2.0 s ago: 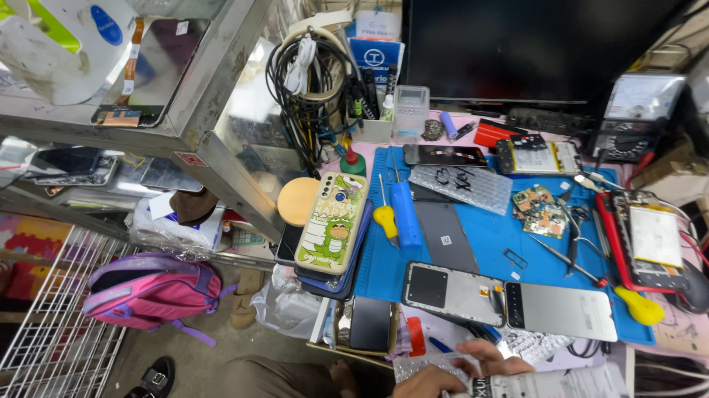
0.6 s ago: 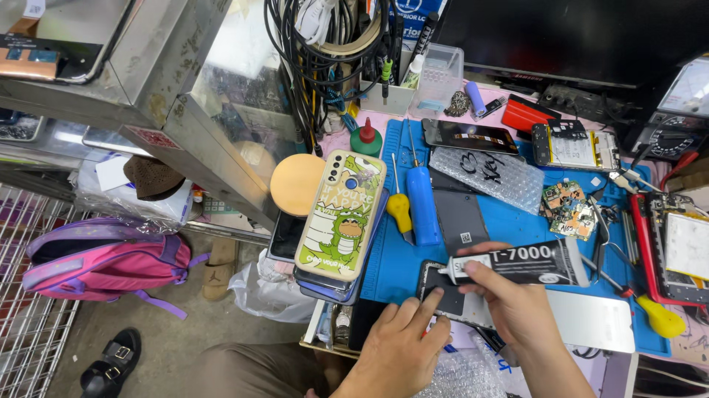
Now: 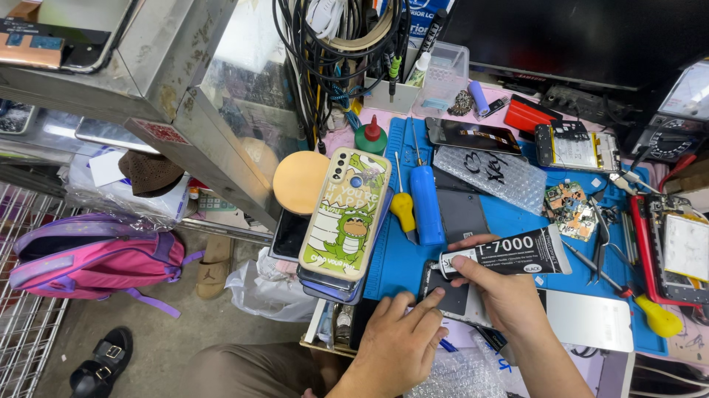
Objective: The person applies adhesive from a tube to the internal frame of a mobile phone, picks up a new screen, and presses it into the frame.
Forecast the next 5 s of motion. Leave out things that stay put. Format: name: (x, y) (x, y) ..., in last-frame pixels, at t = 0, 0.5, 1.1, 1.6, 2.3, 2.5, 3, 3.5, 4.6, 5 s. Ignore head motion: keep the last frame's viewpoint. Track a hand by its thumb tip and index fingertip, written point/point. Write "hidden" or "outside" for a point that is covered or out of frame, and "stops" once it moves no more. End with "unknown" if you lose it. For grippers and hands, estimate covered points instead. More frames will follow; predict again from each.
black T-7000 adhesive tube: (505, 255) (502, 256) (502, 252) (507, 253) (506, 254) (507, 253) (505, 254) (506, 258) (528, 295) (548, 298)
right hand: (459, 261)/(462, 243) (458, 263)/(459, 246) (458, 258)/(460, 241) (463, 257)/(462, 240) (461, 257)/(462, 241) (463, 255)/(465, 240) (462, 257)/(462, 242) (464, 255)/(465, 242) (479, 281)/(482, 267) (501, 287)/(502, 271)

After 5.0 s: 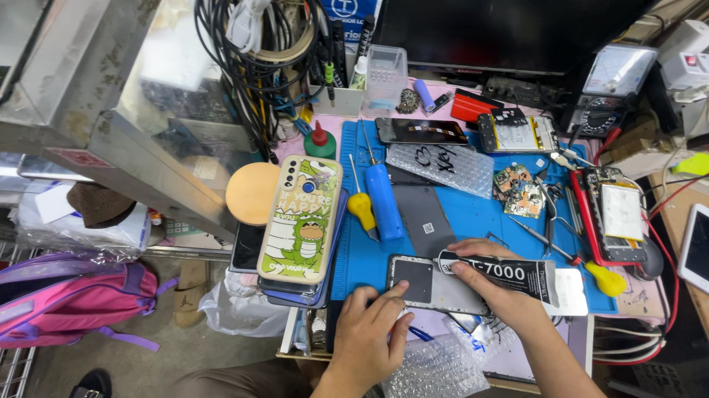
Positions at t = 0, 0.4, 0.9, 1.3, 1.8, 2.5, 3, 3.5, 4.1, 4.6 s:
black T-7000 adhesive tube: (498, 274) (524, 277) (552, 280) (561, 280) (572, 274) (461, 333) (448, 314) (447, 319) (451, 322) (455, 298)
left hand: (408, 318)/(402, 305) (412, 317)/(404, 305) (412, 318)/(405, 308) (414, 320)/(406, 311) (416, 324)/(407, 314) (368, 326)/(373, 301) (386, 311)/(374, 289) (382, 307)/(374, 288) (382, 305)/(375, 288) (383, 312)/(386, 288)
right hand: (456, 270)/(456, 255) (479, 271)/(480, 257) (507, 275)/(506, 262) (517, 275)/(517, 263) (523, 271)/(524, 258) (417, 323)/(430, 302) (406, 304)/(416, 282) (405, 306)/(413, 288) (409, 312)/(415, 296) (416, 302)/(418, 287)

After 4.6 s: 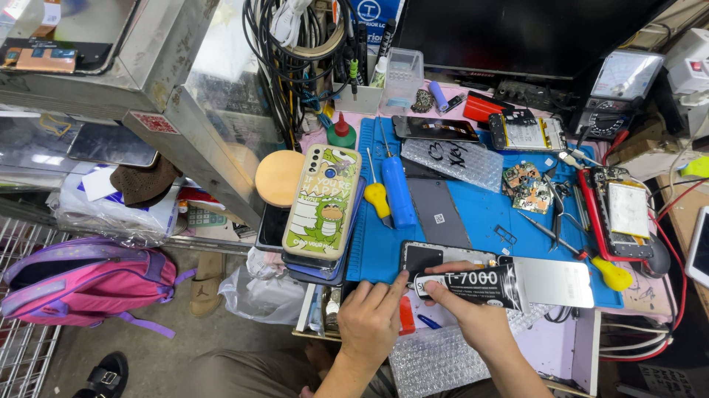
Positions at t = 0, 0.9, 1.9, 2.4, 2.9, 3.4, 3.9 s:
black T-7000 adhesive tube: (470, 284) (500, 283) (482, 280) (497, 280) stops
left hand: (400, 294)/(404, 271) (403, 300)/(408, 273) (416, 296)/(414, 276) stops
right hand: (431, 287)/(434, 274) (460, 286)/(462, 269) (445, 287)/(445, 271) (456, 288)/(457, 277) stops

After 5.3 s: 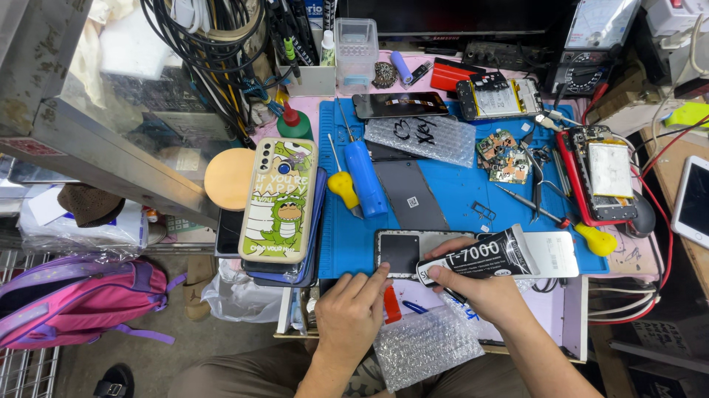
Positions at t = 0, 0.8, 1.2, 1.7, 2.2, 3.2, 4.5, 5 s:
black T-7000 adhesive tube: (476, 258) (488, 259) (504, 262) (532, 267) (524, 269) (528, 269) (539, 269) (550, 269)
right hand: (434, 272)/(436, 256) (444, 273)/(446, 261) (460, 276)/(461, 262) (484, 276)/(485, 263) (477, 281)/(476, 266) (478, 280)/(478, 266) (489, 282)/(488, 266) (498, 280)/(498, 267)

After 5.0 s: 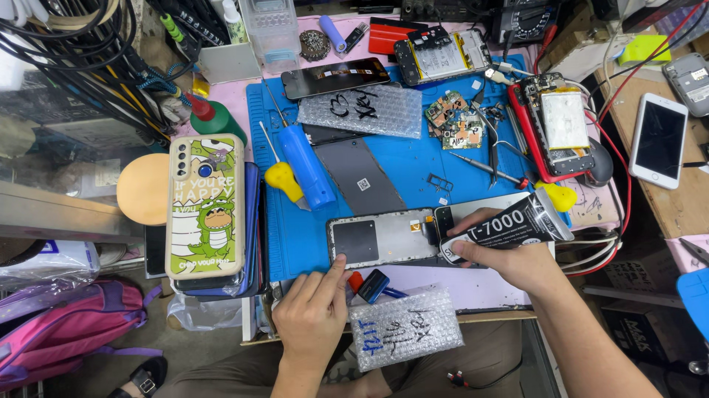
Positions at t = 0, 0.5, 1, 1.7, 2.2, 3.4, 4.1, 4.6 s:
black T-7000 adhesive tube: (506, 229) (515, 227) (525, 280) (519, 271) (499, 265) (591, 286) (601, 264) (529, 226)
replacement phone screen with silver back: (479, 211) (479, 211) (479, 211) (479, 211) (479, 211) (479, 211) (479, 208) (384, 226)
left hand: (344, 274)/(340, 255) (344, 275)/(339, 256) (403, 305)/(430, 261) (346, 307)/(372, 262) (304, 312)/(325, 270) (435, 204)/(444, 170) (493, 250)/(489, 161) (425, 265)/(405, 184)
right hand: (456, 248)/(455, 234) (465, 248)/(466, 234) (497, 295)/(484, 277) (490, 286)/(480, 268) (474, 276)/(461, 259) (590, 304)/(555, 271) (576, 274)/(567, 240) (483, 236)/(507, 202)

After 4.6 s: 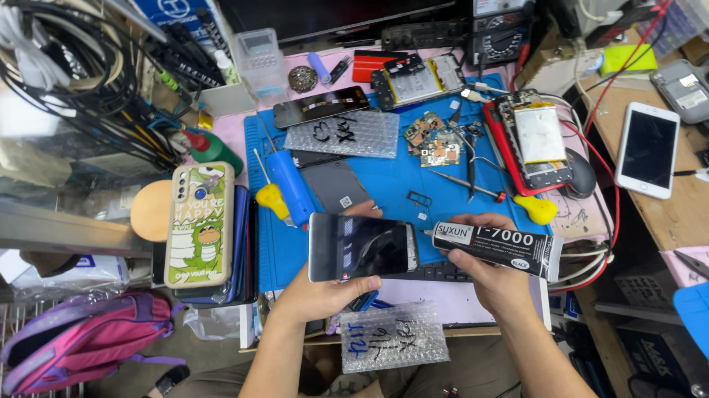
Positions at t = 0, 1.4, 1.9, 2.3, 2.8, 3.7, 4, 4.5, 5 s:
black T-7000 adhesive tube: (496, 245) (467, 271) (508, 273) (493, 271) (494, 270) (483, 277) (477, 290) (484, 305) (489, 309)
left hand: (386, 284)/(368, 207) (364, 289)/(351, 219) (363, 290)/(354, 222) (363, 293)/(352, 223) stops
right hand: (453, 255)/(476, 222) (423, 258)/(432, 245) (459, 266)/(478, 241) (446, 266)/(459, 244) (445, 263)/(460, 242) (435, 265)/(445, 250) (431, 276)/(440, 263) (437, 290)/(443, 279) (440, 297)/(448, 284)

